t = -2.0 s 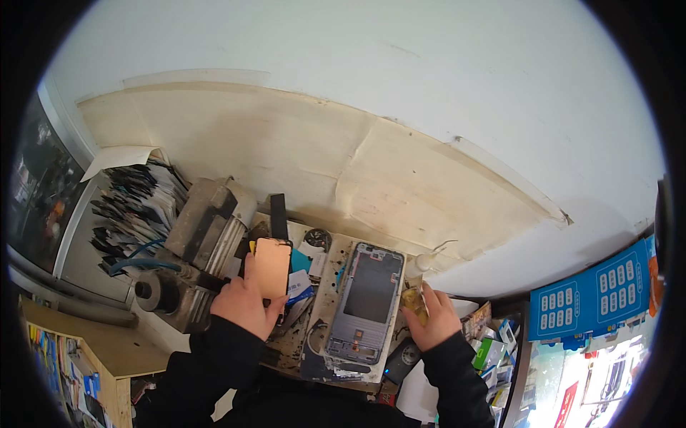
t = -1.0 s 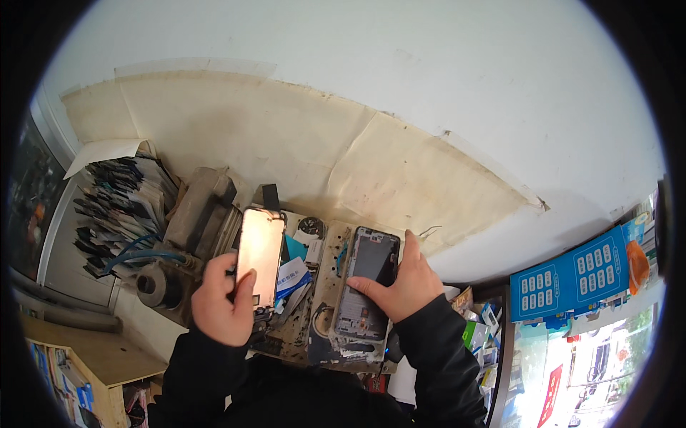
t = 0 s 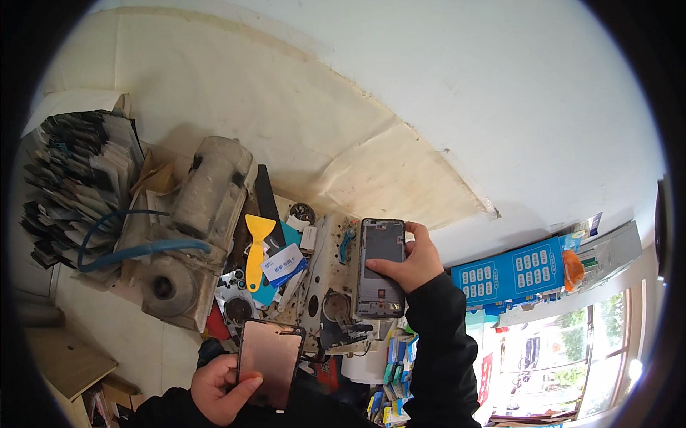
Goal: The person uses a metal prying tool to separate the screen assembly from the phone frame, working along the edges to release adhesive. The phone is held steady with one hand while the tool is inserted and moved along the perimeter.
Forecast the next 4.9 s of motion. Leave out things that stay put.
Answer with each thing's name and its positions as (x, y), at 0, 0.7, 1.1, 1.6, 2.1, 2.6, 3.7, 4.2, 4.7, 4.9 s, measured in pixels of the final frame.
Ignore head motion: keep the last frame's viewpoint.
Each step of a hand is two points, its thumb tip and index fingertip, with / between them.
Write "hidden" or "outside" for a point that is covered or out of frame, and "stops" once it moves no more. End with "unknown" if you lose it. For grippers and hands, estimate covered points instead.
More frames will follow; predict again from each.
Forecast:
copper-backed phone screen: (269, 365) (264, 370) (267, 353) (326, 329) (389, 264) (379, 264) (373, 271) stops
gray phone frame: (382, 267) (282, 242) (280, 248) (269, 248) stops
left hand: (251, 380)/(249, 366) (247, 388)/(245, 369) (256, 374)/(254, 353) (309, 355)/(307, 323) (315, 317)/(320, 309) (309, 315)/(311, 318) (355, 345)/(341, 282) (319, 378)/(315, 370) unknown
right hand: (377, 262)/(401, 232) (281, 233)/(289, 223) (286, 240)/(291, 231) (363, 349)/(349, 321) (400, 271)/(392, 267) (390, 275)/(382, 271) (396, 278)/(387, 274) (424, 331)/(415, 340) (420, 339)/(409, 345) (430, 375)/(420, 377)

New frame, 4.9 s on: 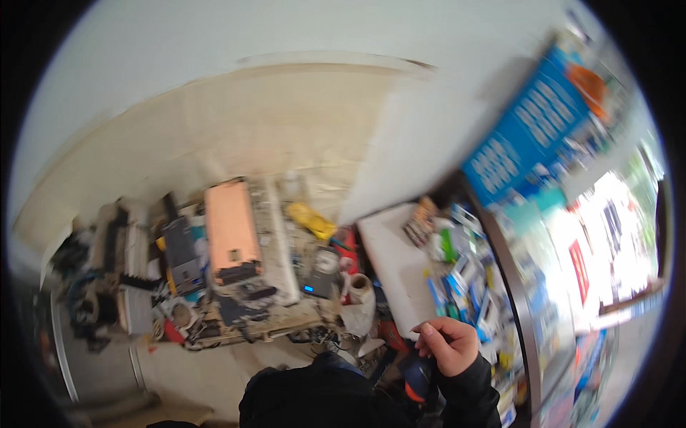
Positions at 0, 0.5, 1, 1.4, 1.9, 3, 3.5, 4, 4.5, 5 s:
right hand: (427, 327)/(416, 333) outside outside unknown

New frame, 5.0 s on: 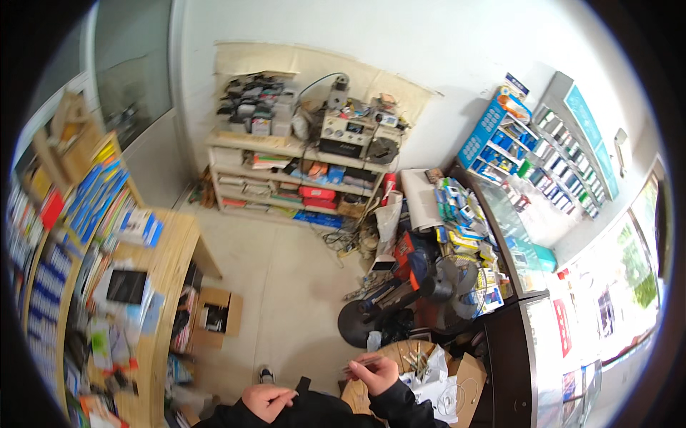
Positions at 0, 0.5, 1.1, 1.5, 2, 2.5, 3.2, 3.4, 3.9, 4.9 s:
metal tweezers: (362, 364) (394, 239) (415, 145) (413, 121) (413, 108) (393, 104) stops
left hand: (290, 394)/(293, 395) (326, 234)/(330, 234) (359, 142)/(359, 137) (377, 109)/(374, 99) (386, 108)/(381, 93) (388, 108)/(387, 98) (388, 102)/(385, 106) stops
right hand: (351, 365)/(350, 365) (388, 235)/(386, 238) (413, 142)/(411, 146) (411, 119)/(413, 124) (412, 107)/(410, 109) (394, 105)/(395, 102) stops

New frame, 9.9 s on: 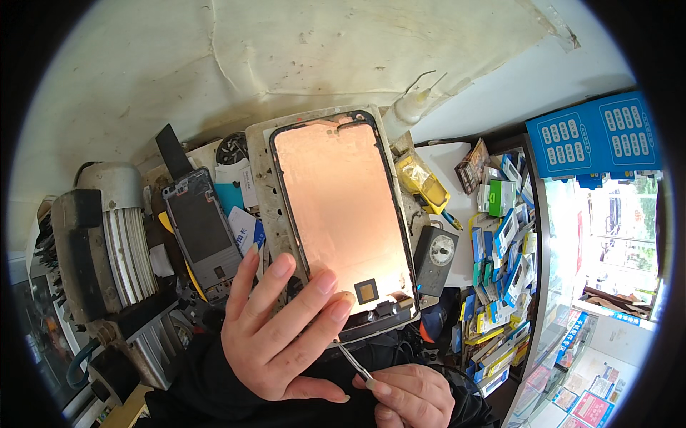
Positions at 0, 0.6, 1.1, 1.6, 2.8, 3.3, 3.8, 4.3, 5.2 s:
copper-backed phone screen: hidden (340, 217) (340, 216) (340, 216) hidden (340, 216) (339, 216) (337, 217) (326, 221)
right hand: (380, 400)/(376, 382) (379, 407)/(379, 388) (377, 399)/(376, 384) (377, 400)/(375, 383) (369, 392)/(368, 384) (365, 393)/(360, 384) (354, 406)/(339, 390) (361, 402)/(365, 389) (362, 404)/(363, 389)

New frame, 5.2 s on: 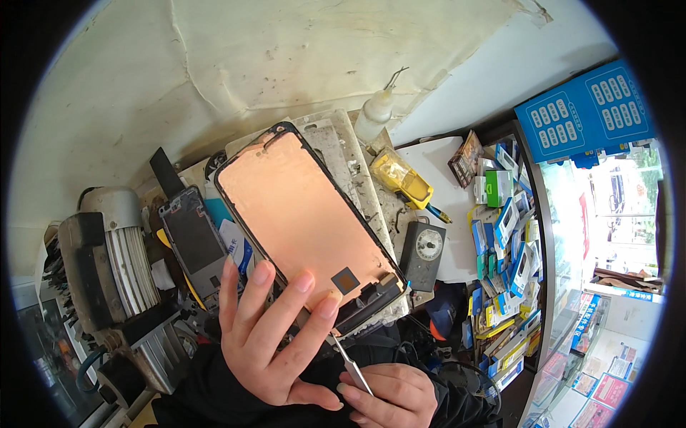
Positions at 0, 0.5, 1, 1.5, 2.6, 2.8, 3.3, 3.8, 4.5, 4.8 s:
metal tweezers: (359, 379) (359, 378) (362, 377) (363, 375) (377, 374) (384, 372) (361, 424) outside (514, 284) (483, 256)
left hand: (349, 405)/(328, 304) (345, 405)/(329, 305) (346, 405)/(327, 306) (345, 406)/(326, 308) (347, 405)/(327, 308) (352, 391)/(323, 313) (335, 418)/(327, 415) outside (253, 342)/(230, 325) (309, 376)/(272, 346)
right hand: (354, 402)/(350, 386) (352, 404)/(354, 389) (361, 403)/(363, 387) (367, 402)/(365, 385) (381, 397)/(379, 388) (396, 404)/(393, 389) outside outside (492, 290)/(463, 287) (453, 276)/(433, 259)

